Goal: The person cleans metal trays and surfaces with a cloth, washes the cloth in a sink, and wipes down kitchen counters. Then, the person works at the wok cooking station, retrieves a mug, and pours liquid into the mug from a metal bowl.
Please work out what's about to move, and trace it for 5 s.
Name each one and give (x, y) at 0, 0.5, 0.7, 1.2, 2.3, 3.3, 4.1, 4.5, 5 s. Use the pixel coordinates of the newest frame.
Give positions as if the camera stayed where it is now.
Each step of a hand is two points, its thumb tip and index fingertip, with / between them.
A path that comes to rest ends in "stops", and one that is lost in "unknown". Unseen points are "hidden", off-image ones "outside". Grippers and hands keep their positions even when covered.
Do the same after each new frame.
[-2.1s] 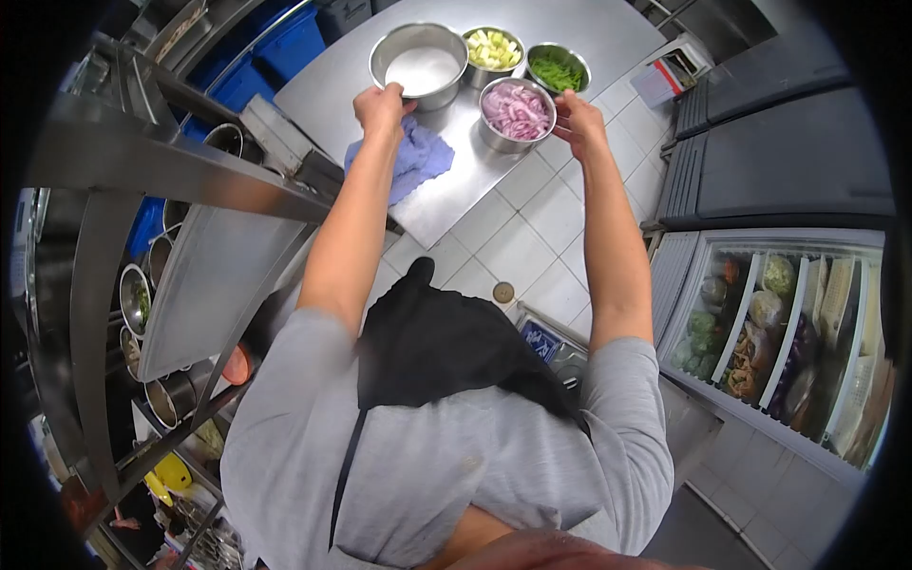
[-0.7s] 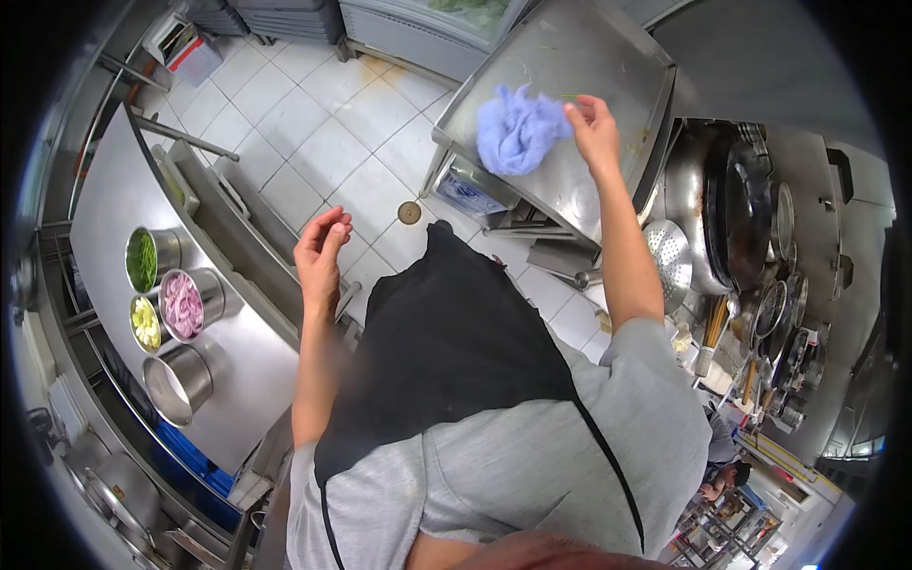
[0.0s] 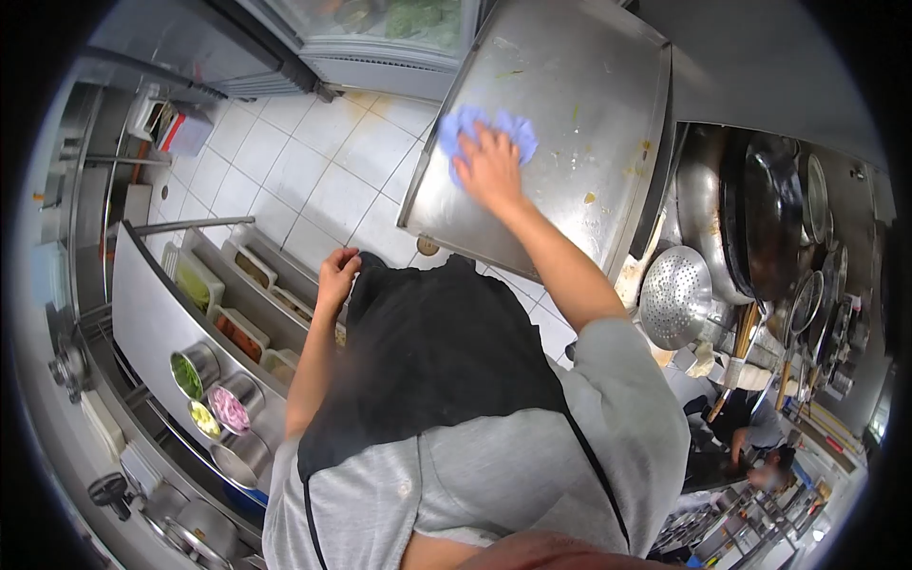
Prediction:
blue cleaning cloth: (486, 135) (488, 24) (495, 37) (529, 14) (589, 249) (584, 246) (478, 180) (538, 110) (570, 44)
left hand: (357, 259)/(357, 251) (285, 220)/(287, 217) (268, 176)/(271, 172) (287, 150)/(288, 148) (335, 65)/(340, 68) (355, 73)/(361, 73) (518, 64)/(546, 53) (517, 51)/(548, 33) (519, 49)/(551, 24)
right hand: (458, 159)/(467, 137) (494, 45)/(515, 30) (477, 68)/(493, 58) (504, 21)/(523, 10) (593, 222)/(612, 247) (547, 231)/(567, 225) (472, 164)/(491, 151) (509, 73)/(521, 57) (533, 32)/(537, 25)

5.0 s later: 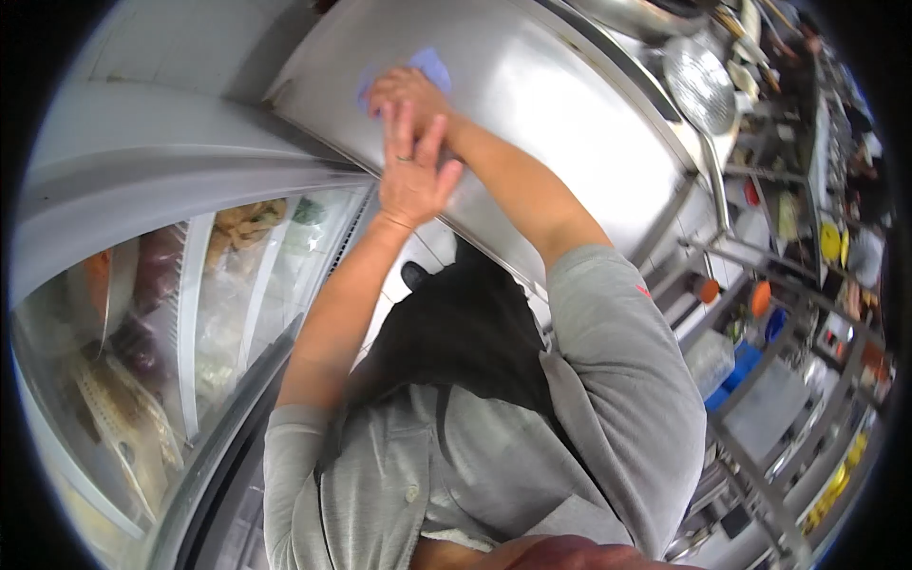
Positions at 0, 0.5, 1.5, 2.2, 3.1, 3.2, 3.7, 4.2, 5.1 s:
blue cleaning cloth: (418, 76) (598, 262) (323, 357) (345, 529) outside outside outside outside outside
left hand: (458, 164)/(443, 116) (349, 296)/(334, 274) (360, 419)/(355, 413) (365, 543)/(360, 535) outside outside outside outside outside
right hand: (390, 116)/(378, 107) (604, 249)/(603, 250) (302, 354)/(294, 353) (326, 534)/(338, 536) outside outside outside outside outside

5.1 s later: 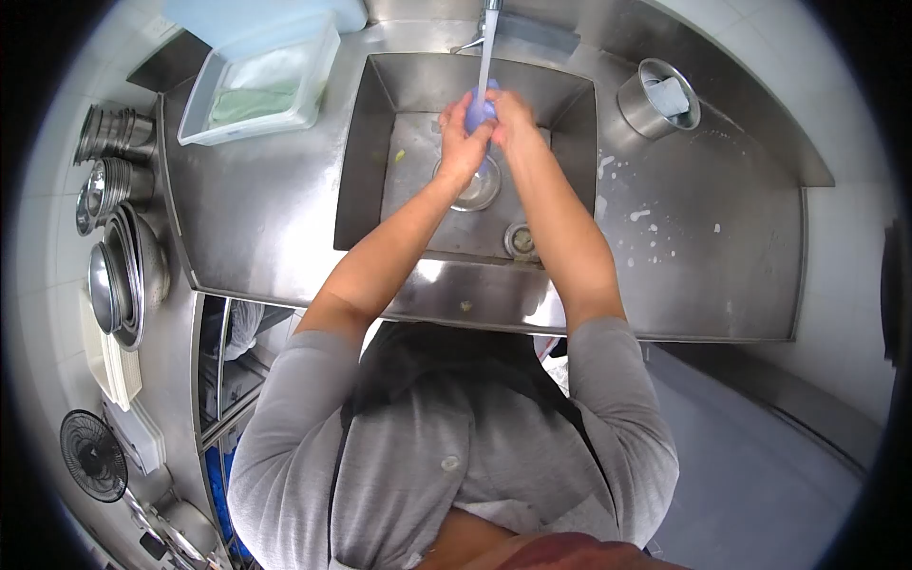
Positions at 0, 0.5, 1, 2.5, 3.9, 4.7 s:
blue cleaning cloth: (480, 110) (462, 118) (474, 140) (482, 134) (458, 128) (487, 118)
left hand: (475, 118)/(460, 94) (445, 78)/(443, 78) (470, 91)/(481, 102) (438, 92)/(448, 89) (447, 116)/(457, 118) (446, 95)/(434, 98)
right hand: (480, 88)/(487, 88) (488, 122)/(496, 121) (480, 125)/(479, 110) (514, 119)/(513, 116) (451, 132)/(450, 129) (509, 115)/(511, 114)

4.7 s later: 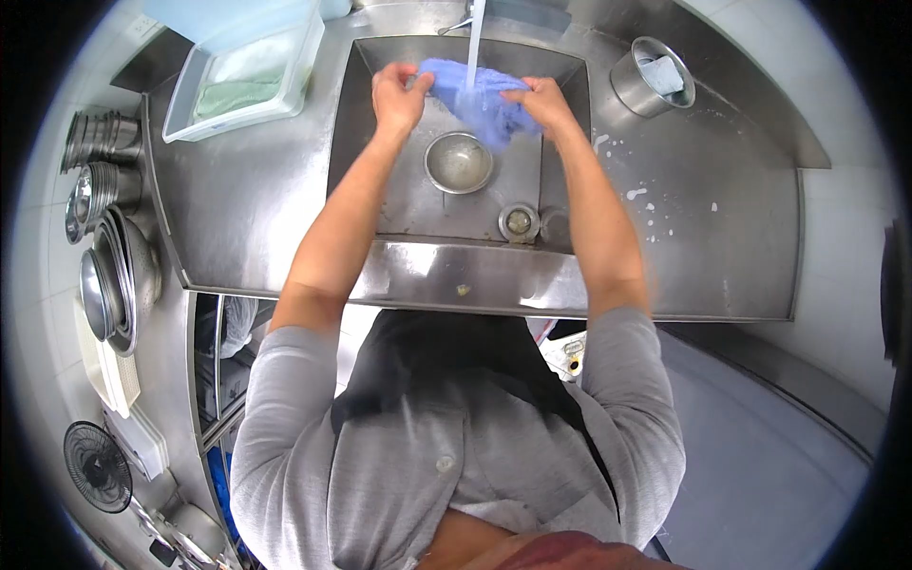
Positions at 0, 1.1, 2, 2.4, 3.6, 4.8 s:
blue cleaning cloth: (479, 98) (459, 138) (451, 111) (456, 137) (453, 148) (442, 128)
left hand: (436, 75)/(424, 79) (461, 105)/(473, 109) (413, 86)/(432, 86) (457, 106)/(465, 105) (452, 98)/(472, 103) (439, 100)/(452, 103)
right hand: (501, 95)/(503, 93) (468, 96)/(473, 103) (473, 100)/(470, 95) (472, 100)/(483, 107) (451, 98)/(463, 111) (430, 109)/(434, 114)

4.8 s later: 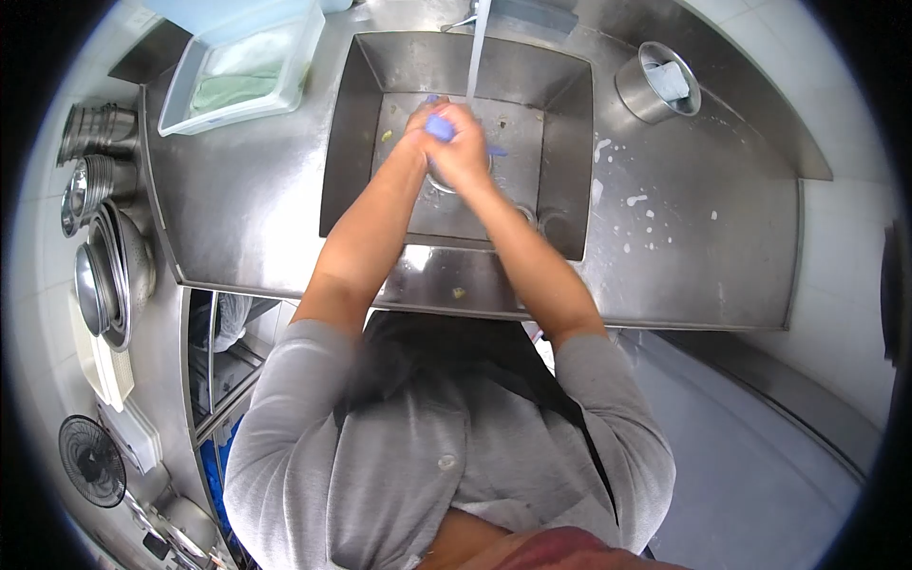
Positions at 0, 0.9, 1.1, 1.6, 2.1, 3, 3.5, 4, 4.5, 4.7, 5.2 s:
blue cleaning cloth: (442, 128) (485, 102) (486, 105) (464, 99) (468, 122) (479, 124) (502, 146) hidden hidden hidden (522, 465)
chrome faucet lever: (456, 24) (462, 18) (474, 10) (473, 19) stops
left hand: (440, 99)/(453, 102) (439, 7)/(443, 9) (459, 2)/outside (458, 95)/(451, 76) (450, 96)/(462, 95) (461, 96)/(462, 88) (532, 183)/(542, 188) (531, 206)/(532, 201) (501, 237)/(507, 221) (513, 259)/(513, 242) (544, 467)/(547, 473)
right hand: (430, 110)/(434, 115) (469, 90)/(480, 80) (474, 82)/(485, 75) (483, 94)/(480, 101) (457, 108)/(465, 111) (480, 96)/(481, 110) (472, 119)/(483, 145) (477, 162)/(477, 166) (464, 164)/(465, 153) (476, 160)/(477, 149) (557, 469)/(545, 453)

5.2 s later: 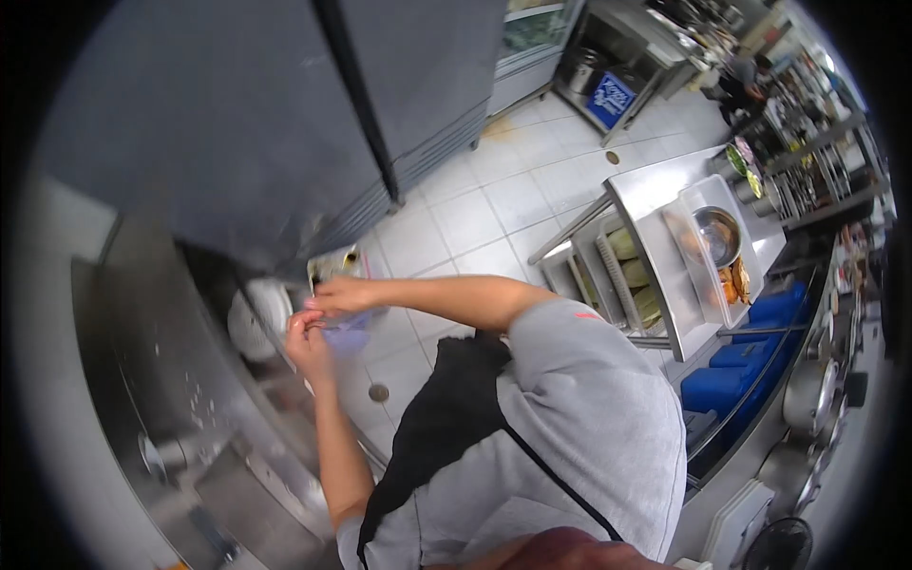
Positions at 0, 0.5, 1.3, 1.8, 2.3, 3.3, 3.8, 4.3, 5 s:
blue cleaning cloth: (342, 333) (510, 138) (569, 43) (617, 53) (643, 32) outside (636, 23) (636, 17) (663, 36)
left hand: (315, 325)/(317, 315) (512, 142)/(500, 115) (573, 36)/(575, 33) (606, 38)/(602, 34) (621, 34)/(616, 28) outside (644, 29)/(646, 24) (638, 17)/(635, 11) (671, 42)/(673, 41)
right hand: (309, 306)/(324, 316) (519, 129)/(517, 128) (590, 47)/(580, 54) (640, 67)/(643, 67) (651, 16)/(651, 12) outside (644, 30)/(650, 27) (642, 17)/(644, 13) (670, 42)/(675, 41)

